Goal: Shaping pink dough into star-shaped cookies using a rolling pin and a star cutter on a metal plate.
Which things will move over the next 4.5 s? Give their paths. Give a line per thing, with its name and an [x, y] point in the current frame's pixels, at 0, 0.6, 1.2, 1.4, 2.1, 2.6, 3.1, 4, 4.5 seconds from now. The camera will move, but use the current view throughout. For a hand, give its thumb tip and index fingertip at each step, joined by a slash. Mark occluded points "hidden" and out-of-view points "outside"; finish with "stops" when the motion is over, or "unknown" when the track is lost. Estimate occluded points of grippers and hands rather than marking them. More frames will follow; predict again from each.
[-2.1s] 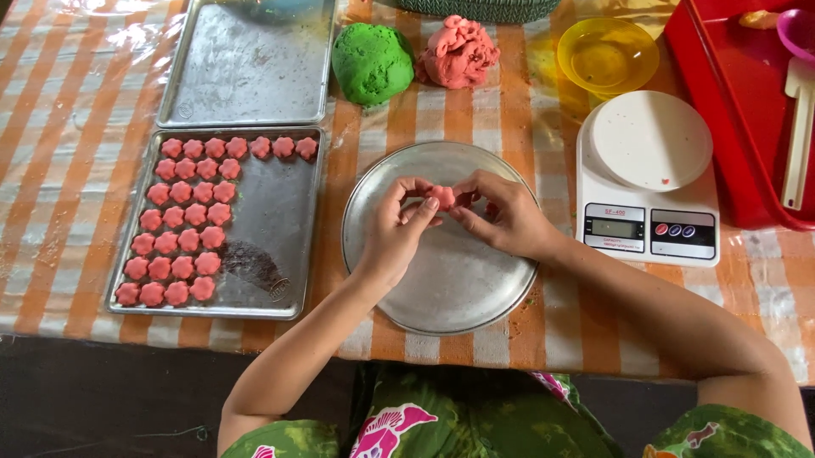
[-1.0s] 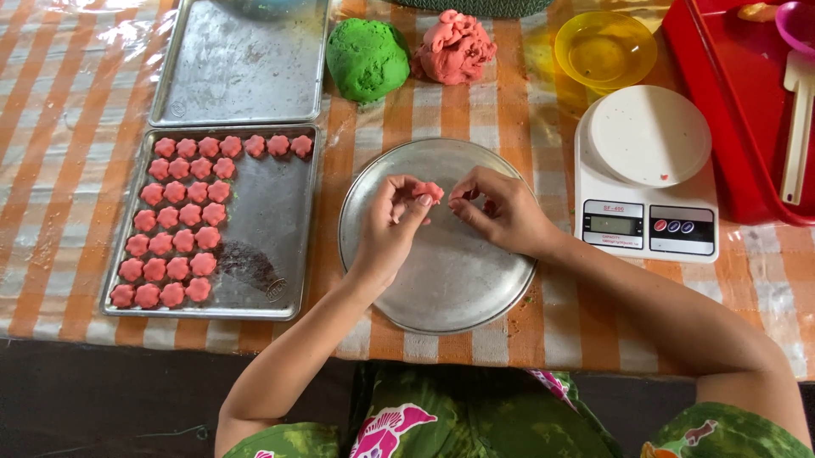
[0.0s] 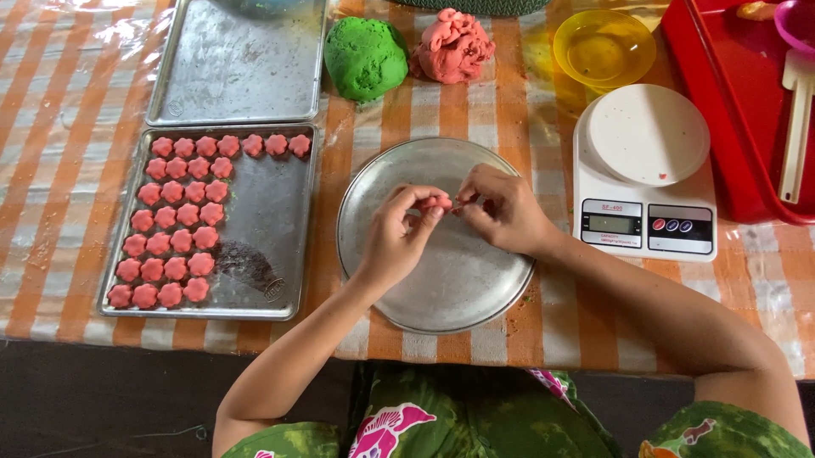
pink star-shaped cookie: [437, 202] [436, 200] [436, 201] [433, 203] [433, 207] [390, 202] [245, 166] stops
left hand: [441, 207]/[445, 198] [437, 204]/[439, 186] [441, 206]/[442, 195] [438, 203]/[441, 196] [443, 212]/[439, 192] [406, 207]/[401, 188] [247, 164]/[243, 153] [257, 169]/[247, 152] [452, 259]/[435, 215]
right hand: [459, 205]/[461, 203] [461, 190]/[461, 206] [452, 207]/[450, 203] [458, 206]/[458, 206] [453, 205]/[451, 200] [454, 203]/[455, 203] [452, 204]/[455, 205] [454, 208]/[453, 204] [461, 225]/[453, 199]

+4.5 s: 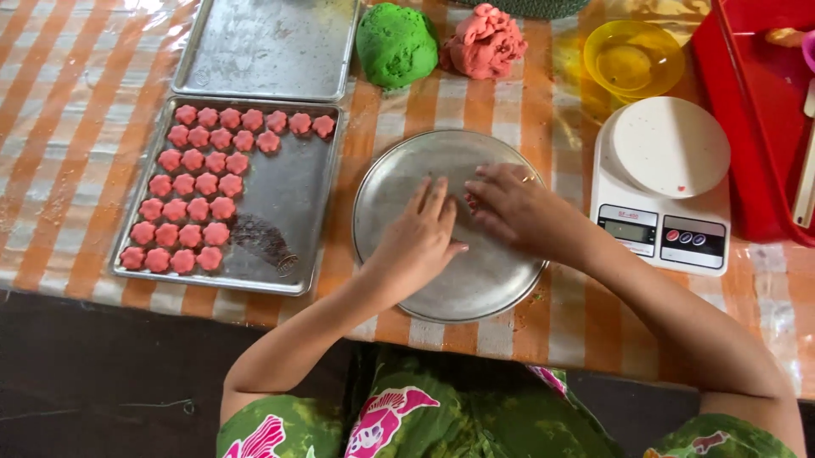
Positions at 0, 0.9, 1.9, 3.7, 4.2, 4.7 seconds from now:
large lump of pink dough: [485, 43] [485, 43] [485, 43] [525, 52] [518, 57] [526, 58]
white spatula: [809, 165] [809, 165] [809, 165] outside [712, 122] [528, 78]
left hand: [466, 250]/[453, 206] [467, 247]/[447, 198] [460, 239]/[459, 215] [528, 80]/[510, 11] [490, 83]/[485, 62] [488, 71]/[485, 61]
right hand: [478, 217]/[471, 192] [486, 212]/[475, 209] [500, 14]/[499, 34] [789, 170]/outside [804, 145]/[799, 125] [542, 116]/[543, 98]

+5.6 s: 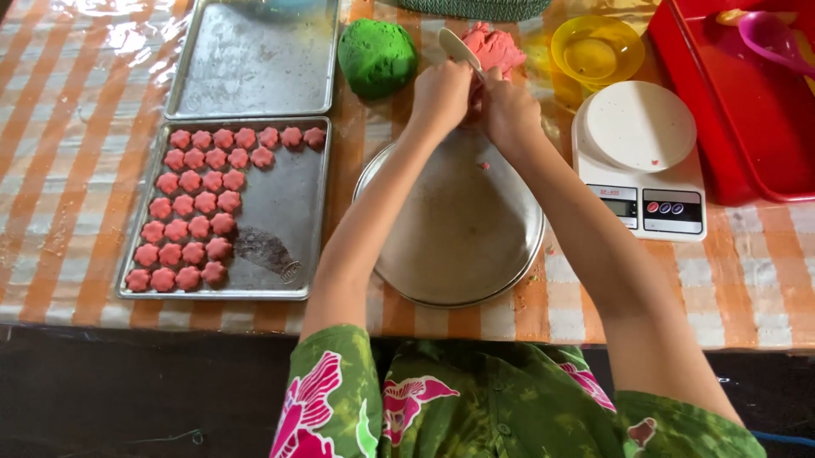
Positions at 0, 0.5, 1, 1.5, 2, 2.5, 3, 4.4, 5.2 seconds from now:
handful of pink dough: hidden [437, 62] [586, 80] [665, 121] [677, 81] [614, 60] [618, 79] [468, 171] [464, 170]
white spatula: [475, 69] [468, 57] [555, 70] [647, 84] [745, 98] stops
left hand: [459, 82]/[461, 87] [439, 56]/[430, 57] [587, 88]/[601, 46] [645, 129]/[687, 84] [677, 95]/[679, 74] [620, 63]/[614, 35] [625, 88]/[620, 60] [472, 229]/[440, 174] [455, 143]/[475, 144]
right hand: [494, 99]/[497, 82] [471, 102]/[481, 70] [648, 23]/[619, 6] outside [719, 159]/[724, 123] [653, 204]/[664, 170] [659, 207]/[662, 122] [456, 167]/[471, 166] [476, 115]/[449, 103]

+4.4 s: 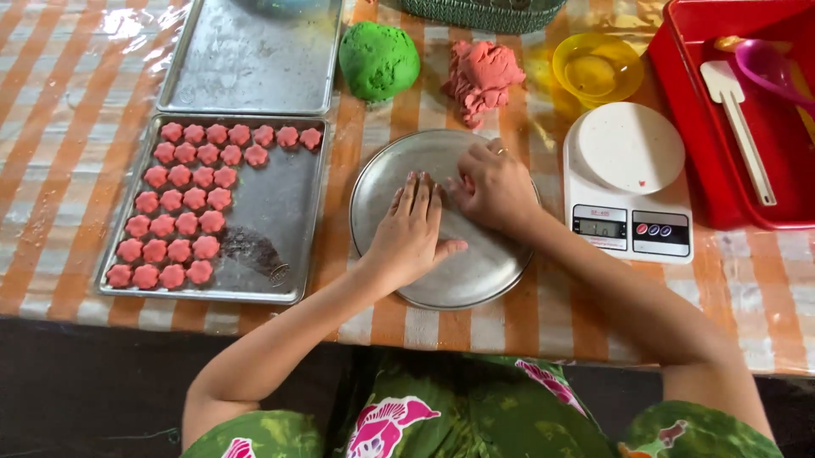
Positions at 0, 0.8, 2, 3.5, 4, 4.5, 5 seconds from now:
handful of pink dough: [466, 186] [462, 187] [426, 185] [430, 190] [409, 187] [409, 181] [412, 166]
left hand: [468, 246]/[437, 188] [455, 159]/[475, 160] [397, 135]/[426, 167] [404, 135]/[437, 166] [387, 128]/[416, 169] [390, 129]/[415, 163] [396, 128]/[402, 150]
right hand: [454, 181]/[469, 181] [478, 133]/[451, 120] [429, 203]/[436, 203] [447, 150]/[460, 118] [452, 194]/[453, 193] [447, 166]/[445, 166] [449, 183]/[446, 179]

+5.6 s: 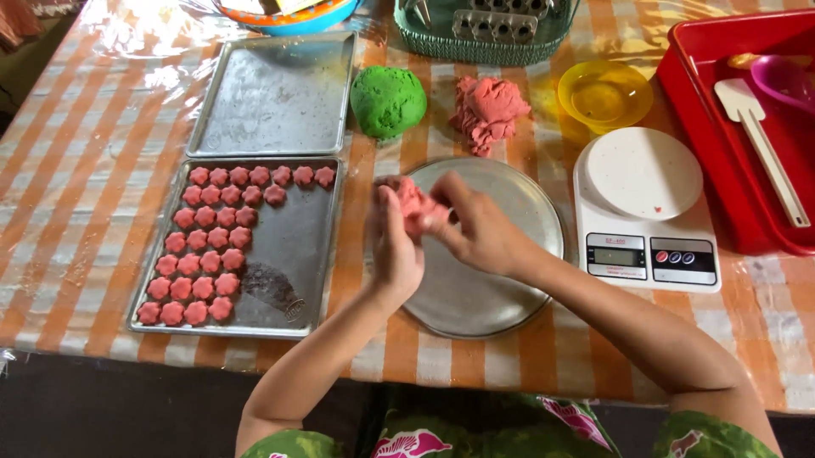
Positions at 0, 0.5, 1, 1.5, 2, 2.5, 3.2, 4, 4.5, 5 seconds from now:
handful of pink dough: [414, 204] [439, 214] [447, 241] [454, 234] [412, 187] [413, 192] [411, 194] [428, 210] [431, 200] [448, 196]
left hand: [385, 189]/[409, 193] [412, 192]/[433, 199] [442, 203]/[450, 216] [446, 200]/[449, 202] [428, 177]/[409, 166] [425, 180]/[410, 176] [418, 182]/[407, 181] [429, 191]/[429, 192] [411, 184]/[428, 173] [430, 181]/[438, 194]
right hand: [425, 219]/[434, 201] [451, 188]/[455, 198] [445, 179]/[419, 188] [445, 171]/[440, 180] [459, 202]/[459, 208] [456, 210]/[452, 205] [446, 230]/[445, 227] [448, 213]/[438, 211] [416, 199]/[414, 182] [438, 188]/[440, 179]

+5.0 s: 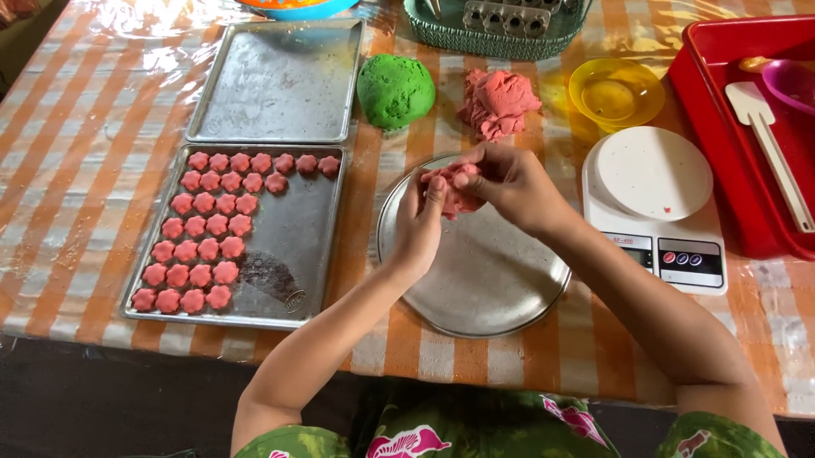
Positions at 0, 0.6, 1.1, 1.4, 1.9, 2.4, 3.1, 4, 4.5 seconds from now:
handful of pink dough: [456, 188] [462, 210] [450, 222] [432, 233] [475, 216] [447, 178] [465, 222] [454, 234] [487, 192]
left hand: [438, 173]/[445, 187] [450, 186]/[468, 211] [424, 184]/[449, 203] [390, 174]/[406, 155] [482, 220]/[486, 177] [463, 190]/[453, 154] [448, 199]/[470, 208] [433, 194]/[441, 179] [458, 256]/[457, 251]
right hand: [446, 180]/[448, 171] [473, 181]/[482, 197] [451, 184]/[450, 206] [431, 198]/[416, 212] [471, 157]/[467, 211] [491, 147]/[469, 140] [473, 181]/[478, 213] [456, 190]/[442, 235] [487, 149]/[500, 198]

